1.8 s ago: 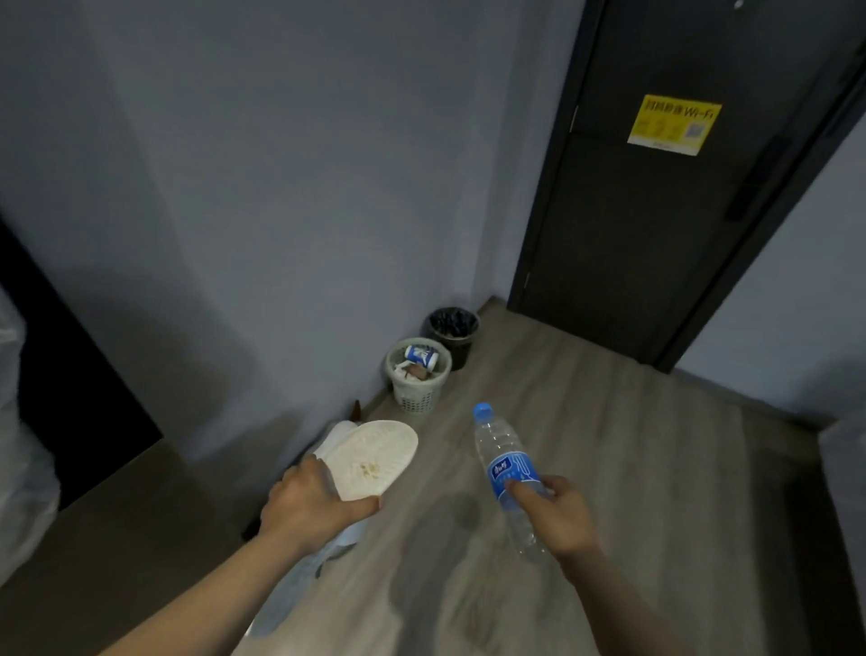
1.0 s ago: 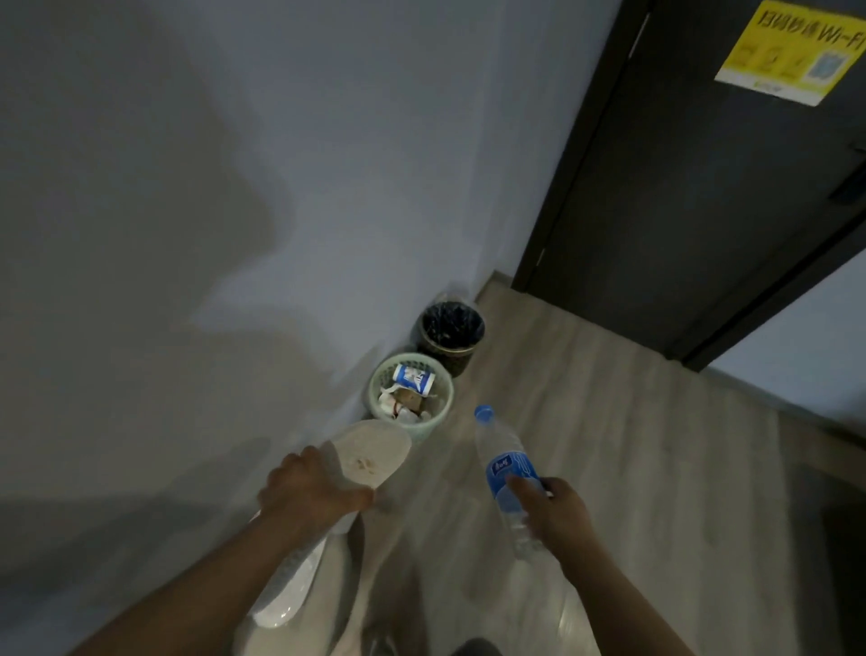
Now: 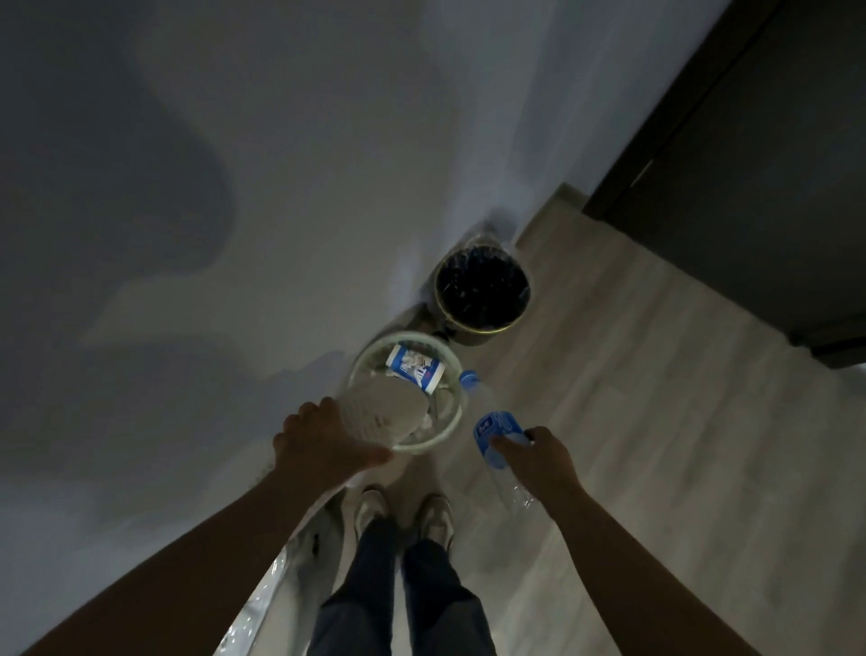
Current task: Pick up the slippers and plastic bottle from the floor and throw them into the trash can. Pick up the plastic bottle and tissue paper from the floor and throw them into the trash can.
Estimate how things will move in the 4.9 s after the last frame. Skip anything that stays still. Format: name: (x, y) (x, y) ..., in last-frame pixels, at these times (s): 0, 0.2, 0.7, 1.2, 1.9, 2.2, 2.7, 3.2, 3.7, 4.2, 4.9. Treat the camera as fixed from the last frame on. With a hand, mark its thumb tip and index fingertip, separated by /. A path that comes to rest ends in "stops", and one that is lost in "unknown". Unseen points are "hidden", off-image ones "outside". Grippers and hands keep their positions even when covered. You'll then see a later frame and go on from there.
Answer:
white slippers: (355, 430) (365, 417) (368, 406) (372, 408) (379, 408) (373, 410) (384, 392) (381, 391) (381, 391) (381, 391) hidden
blue-label plastic bottle: (497, 437) (478, 430) (453, 416) (438, 413) (430, 411) (433, 409) (435, 410) (437, 414) (437, 414) (437, 414) hidden
left hand: (401, 451)/(333, 419) (399, 432)/(344, 407) (403, 411)/(358, 392) (400, 417)/(377, 381) (376, 438)/(368, 384) (363, 434)/(375, 384) (381, 393)/(404, 363) (362, 414)/(387, 380) (352, 446)/(357, 385) (177, 605)/(123, 543) unknown
right hand: (490, 439)/(514, 441) (475, 429)/(491, 435) (447, 411)/(464, 417) (435, 401)/(445, 411) (408, 426)/(438, 408) (415, 424)/(444, 405) (422, 422)/(447, 408) (421, 420)/(441, 406) (431, 432)/(440, 390) (302, 499)/(267, 424) unknown

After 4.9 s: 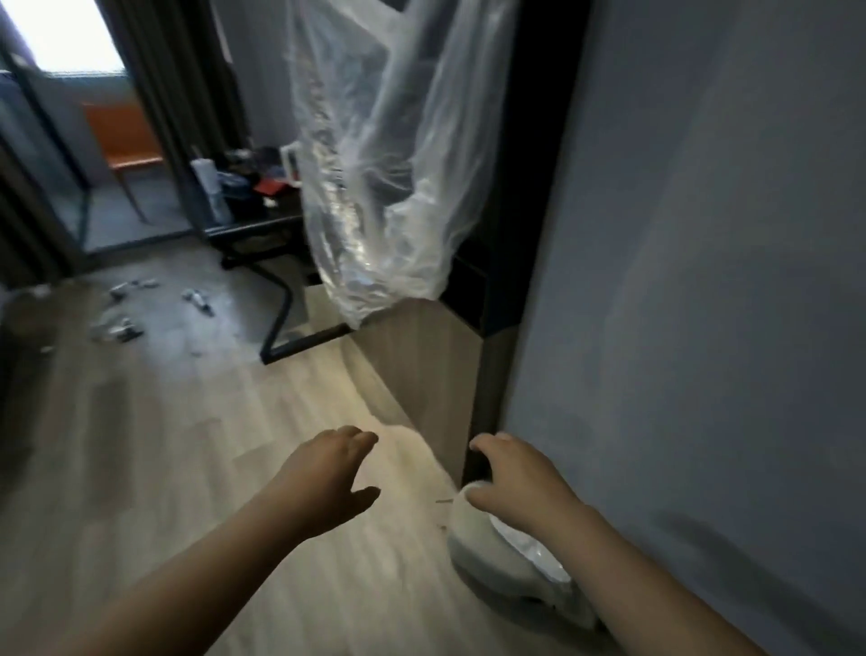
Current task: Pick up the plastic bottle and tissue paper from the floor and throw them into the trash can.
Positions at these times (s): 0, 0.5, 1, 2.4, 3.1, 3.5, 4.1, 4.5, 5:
left hand: (386, 479)/(384, 426) (16, 549)/(2, 492) (68, 390)/(42, 362) (14, 239)/(7, 235) outside (11, 212)/(10, 214) (62, 236)/(59, 240) (86, 293)/(83, 294) (107, 337)/(104, 336)
right hand: (466, 485)/(469, 443) (122, 502)/(124, 449) (132, 355)/(126, 328) (56, 227)/(62, 222) (30, 206)/(38, 204) (44, 202)/(52, 201) (85, 224)/(89, 225) (107, 276)/(108, 276) (117, 321)/(117, 319)

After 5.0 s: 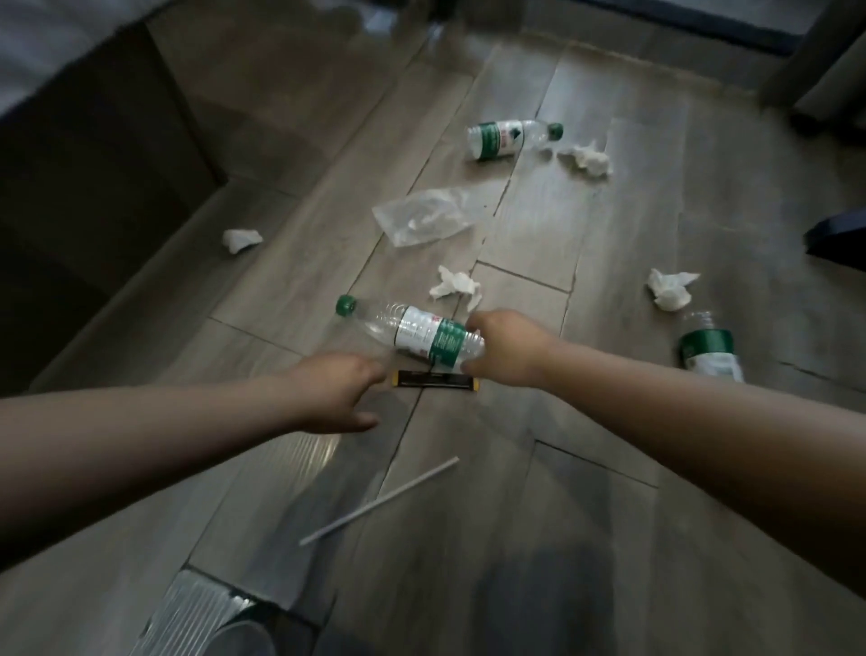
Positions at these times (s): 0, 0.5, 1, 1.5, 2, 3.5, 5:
green-label plastic bottle: (414, 330) (408, 329) (472, 308) (552, 245) (557, 252) (551, 290) (558, 290)
clear plastic bag: (428, 215) (428, 215) (428, 215) (428, 215) (428, 214) (405, 358) (413, 369)
crumpled white tissue: (456, 285) (456, 285) (456, 285) (456, 285) (456, 285) (447, 414) (432, 359)
black sachet with orange ends: (436, 380) (436, 380) (436, 380) (436, 380) (436, 380) (434, 439) (418, 390)
white straw: (380, 500) (380, 500) (380, 500) (380, 500) (380, 500) (380, 500) (404, 420)
left hand: (385, 416)/(385, 380) (398, 425)/(393, 386) (418, 413)/(417, 376) (463, 288)/(447, 256) (477, 252)/(444, 214) (428, 483)/(452, 383) (435, 386)/(436, 376)
right hand: (463, 364)/(467, 332) (422, 353)/(438, 304) (480, 339)/(497, 315) (546, 264)/(567, 257) (551, 264)/(573, 255) (547, 316)/(574, 299) (557, 318)/(583, 298)

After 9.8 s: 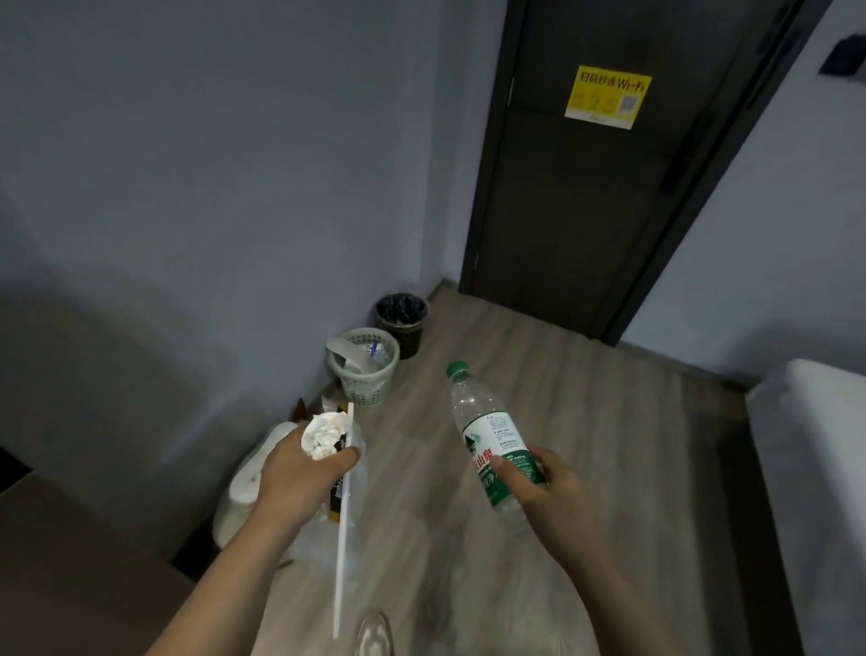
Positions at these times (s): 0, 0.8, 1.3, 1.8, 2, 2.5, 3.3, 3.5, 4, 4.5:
blue-label plastic bottle: (380, 356) (380, 356) (380, 356) (380, 356) (380, 356) (380, 356) (380, 356) (380, 356) (385, 351) (381, 326)
green-label plastic bottle: (492, 438) (445, 280) (414, 277) (392, 308) (393, 315) (398, 321) (406, 301) (406, 303) (409, 307) (410, 309)
clear plastic bag: (329, 521) (361, 306) (354, 289) (345, 330) (349, 337) (360, 334) (353, 321) stops
crumpled white tissue: (325, 436) (353, 285) (346, 280) (340, 324) (345, 333) (360, 328) (366, 325) stops
black sachet with orange ends: (336, 490) (363, 299) (354, 286) (345, 329) (350, 337) (362, 335) (359, 321) stops
white straw: (342, 521) (368, 311) (362, 296) (351, 337) (355, 344) (366, 341) (373, 321) stops
left hand: (360, 450)/(349, 445) (372, 280)/(364, 279) (357, 272)/(350, 272) (347, 315)/(338, 318) (352, 326)/(345, 325) (365, 322)/(357, 322) (382, 324)/(373, 325) (392, 339)/(376, 339) (393, 342)/(374, 348) (380, 320)/(374, 322)
right hand: (496, 460)/(508, 457) (449, 281)/(457, 284) (415, 273)/(425, 280) (390, 303)/(401, 309) (393, 312)/(401, 316) (399, 319)/(408, 322) (404, 296)/(414, 300) (404, 299)/(414, 303) (408, 304)/(418, 308) (409, 305)/(419, 309)

